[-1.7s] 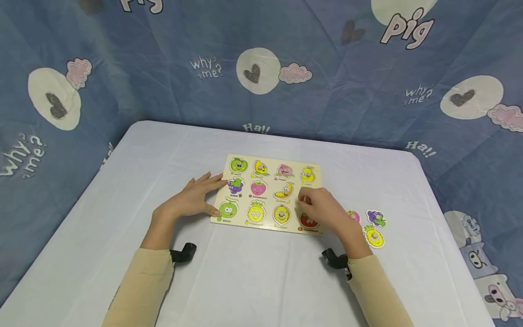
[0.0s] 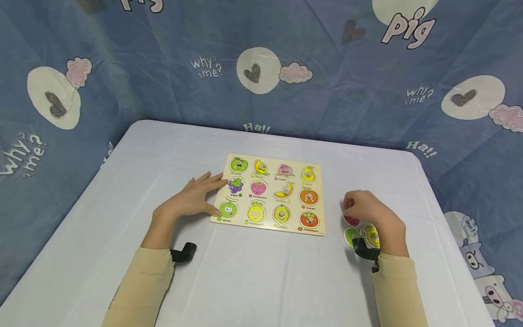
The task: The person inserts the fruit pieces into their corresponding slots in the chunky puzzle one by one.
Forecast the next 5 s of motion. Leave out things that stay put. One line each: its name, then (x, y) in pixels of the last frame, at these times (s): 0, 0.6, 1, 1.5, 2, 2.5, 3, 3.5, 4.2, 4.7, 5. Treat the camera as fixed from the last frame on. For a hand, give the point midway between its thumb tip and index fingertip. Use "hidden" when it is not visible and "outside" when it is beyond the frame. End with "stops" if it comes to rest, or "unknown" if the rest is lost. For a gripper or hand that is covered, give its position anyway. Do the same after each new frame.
pink strawberry puzzle piece: (352, 220) (352, 218) (348, 215) (339, 207) (333, 204) (322, 200) (311, 196) (294, 190) (278, 188) (263, 187) (259, 188)
right hand: (337, 212) (343, 218) (341, 214) (332, 207) (326, 204) (314, 200) (303, 197) (287, 192) (271, 188) (257, 188) (253, 188)

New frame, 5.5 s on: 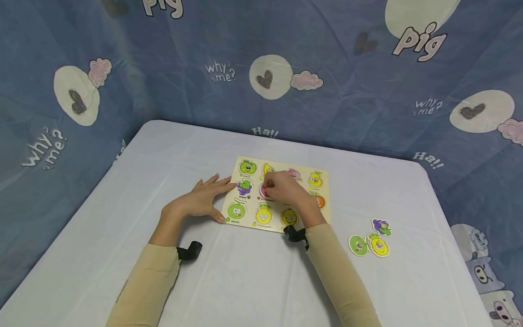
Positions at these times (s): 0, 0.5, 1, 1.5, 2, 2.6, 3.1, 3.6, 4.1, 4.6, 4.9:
right hand: (257, 190) (256, 190) (256, 187) (274, 190) (290, 193) (315, 195) (342, 205) (360, 213) (374, 222) (374, 224) (368, 221)

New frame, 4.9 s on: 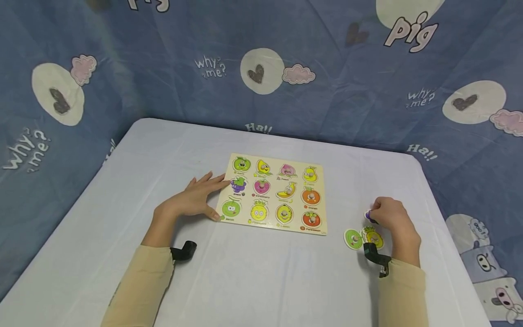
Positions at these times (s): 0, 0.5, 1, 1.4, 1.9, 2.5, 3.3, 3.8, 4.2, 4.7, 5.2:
purple grape puzzle piece: (371, 216) (366, 212) (355, 206) (345, 202) (329, 198) (304, 195) (280, 192) (264, 191) (255, 190) (246, 188) (236, 187)
right hand: (363, 216) (356, 214) (347, 207) (339, 204) (322, 199) (298, 196) (275, 194) (260, 193) (250, 192) (240, 189) (232, 187)

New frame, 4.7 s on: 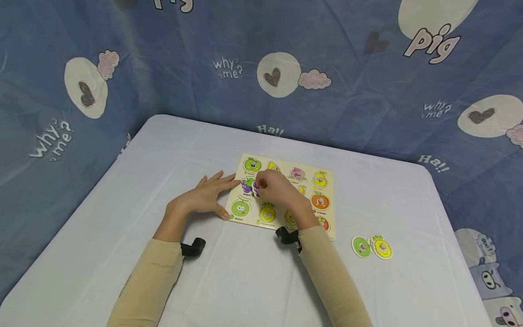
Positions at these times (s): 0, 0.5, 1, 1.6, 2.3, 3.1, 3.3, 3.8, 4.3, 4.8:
purple grape puzzle piece: (257, 189) (247, 187) (246, 186) (246, 186) (250, 184) stops
right hand: (251, 189) (243, 187) (240, 184) (240, 184) (254, 188) (277, 192) (283, 194) (296, 199) (314, 206) (328, 209)

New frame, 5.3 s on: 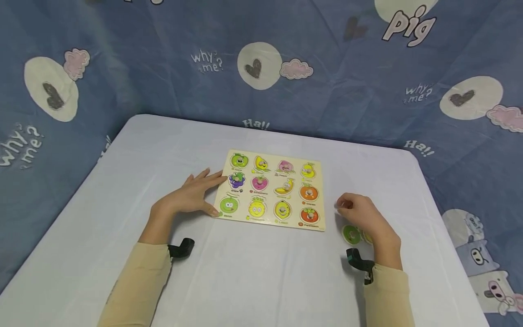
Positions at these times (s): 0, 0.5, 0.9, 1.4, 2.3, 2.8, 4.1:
round green melon puzzle piece: (351, 234) (351, 234) (351, 234) (351, 236) (341, 225) (328, 215) (287, 207)
right hand: (329, 208) (337, 221) (340, 229) (346, 235) (335, 225) (323, 215) (281, 207)

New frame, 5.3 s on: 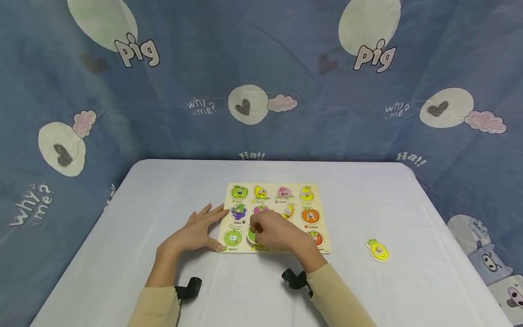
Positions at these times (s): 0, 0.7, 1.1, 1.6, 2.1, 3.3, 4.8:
round green melon puzzle piece: (255, 235) (238, 237) (233, 237) (232, 239) (231, 238) (232, 234) (232, 234)
right hand: (249, 234) (234, 236) (228, 235) (225, 236) (226, 235) (248, 229) (314, 226)

